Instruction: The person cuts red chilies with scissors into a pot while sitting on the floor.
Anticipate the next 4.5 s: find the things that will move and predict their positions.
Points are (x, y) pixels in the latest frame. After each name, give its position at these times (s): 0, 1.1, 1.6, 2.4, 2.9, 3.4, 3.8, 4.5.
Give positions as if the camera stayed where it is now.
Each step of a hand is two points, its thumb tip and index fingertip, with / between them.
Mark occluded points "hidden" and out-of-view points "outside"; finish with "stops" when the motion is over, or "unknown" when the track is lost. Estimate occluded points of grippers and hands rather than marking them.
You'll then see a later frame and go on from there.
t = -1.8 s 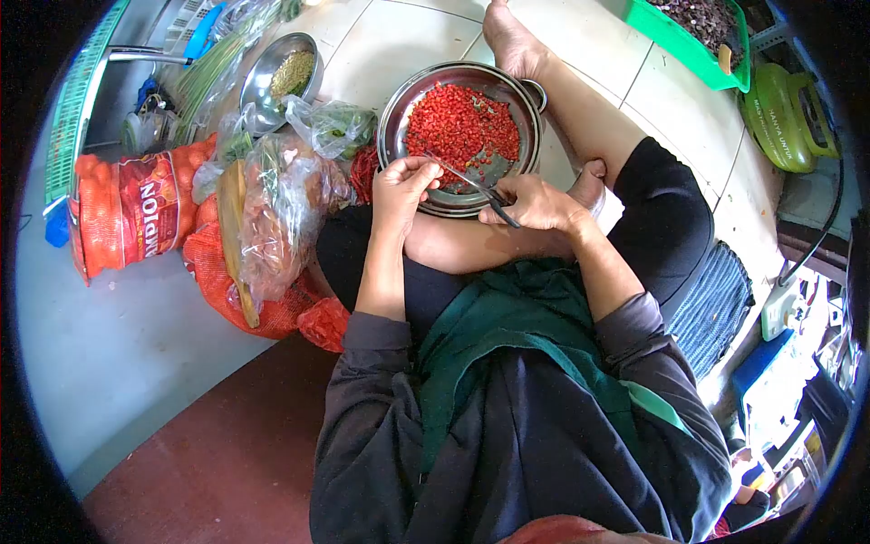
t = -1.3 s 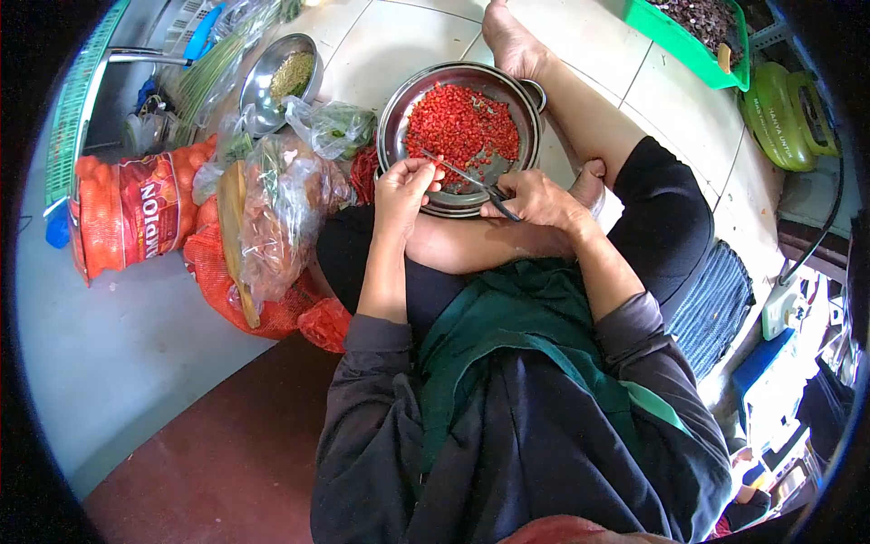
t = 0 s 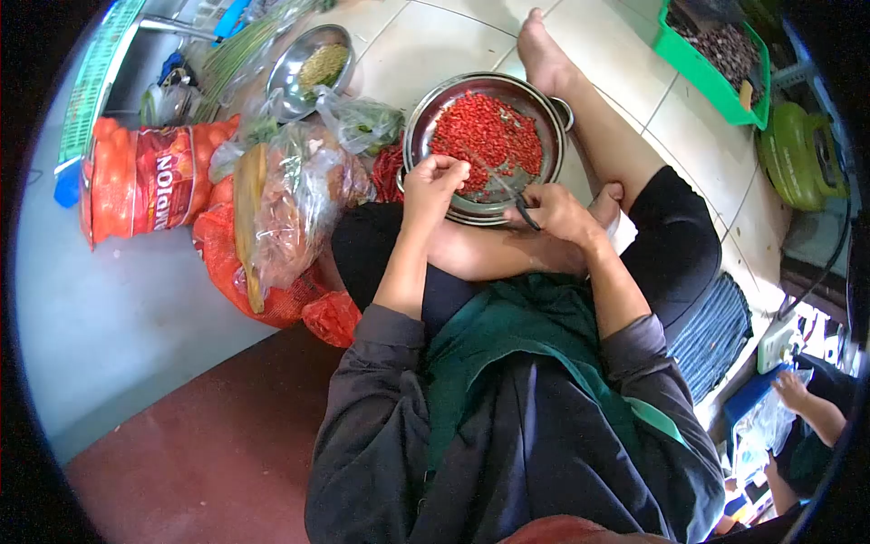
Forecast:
black-handled metal scissors: (510, 192) (505, 181) (515, 161) (530, 166) (522, 153) (497, 191) stops
handful of long red chilies: hidden (365, 153) (433, 168) (469, 183) (462, 176) (426, 162) (440, 163) (437, 171)
left hand: (466, 165)/(461, 166) (365, 161)/(357, 165) (434, 168)/(442, 172) (478, 182)/(484, 184) (478, 177)/(476, 179) (437, 161)/(437, 166) (450, 165)/(450, 169) (443, 163)/(444, 168)
right hand: (509, 214)/(534, 213) (511, 206)/(533, 197) (504, 199)/(521, 191) (509, 181)/(518, 174) (508, 185)/(523, 181) (496, 222)/(522, 218) (498, 215)/(520, 216) (500, 223)/(522, 220)

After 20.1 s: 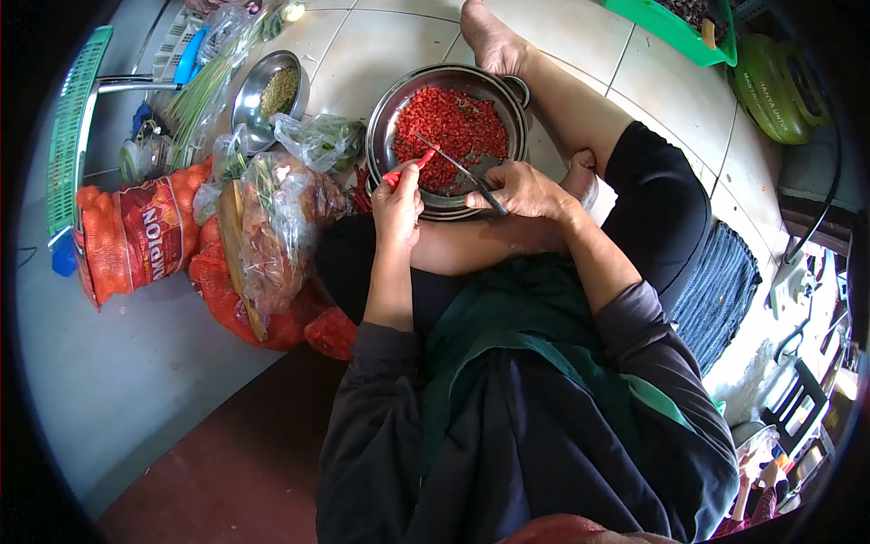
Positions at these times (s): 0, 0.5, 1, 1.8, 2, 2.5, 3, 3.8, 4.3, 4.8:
black-handled metal scissors: (468, 174) (467, 179) (466, 176) (465, 176) (467, 176) (464, 178) (467, 176) (425, 159) (389, 156) (389, 157)
handful of long red chilies: (409, 166) (402, 168) (406, 167) (409, 169) (405, 168) (411, 168) (403, 168) (406, 171) (389, 165) (383, 167)
left hand: (412, 166)/(417, 163) (406, 166)/(411, 164) (411, 166)/(416, 164) (415, 167)/(419, 165) (410, 166)/(415, 164) (416, 166)/(421, 164) (407, 165)/(414, 164) (427, 161)/(428, 164) (400, 154)/(395, 158) (394, 156)/(397, 157)
right hand: (467, 203)/(503, 203) (466, 208)/(501, 211) (466, 206)/(501, 205) (464, 207)/(499, 208) (468, 205)/(503, 204) (465, 207)/(499, 207) (471, 202)/(503, 200) (444, 194)/(463, 173) (432, 190)/(427, 162) (381, 74)/(381, 61)

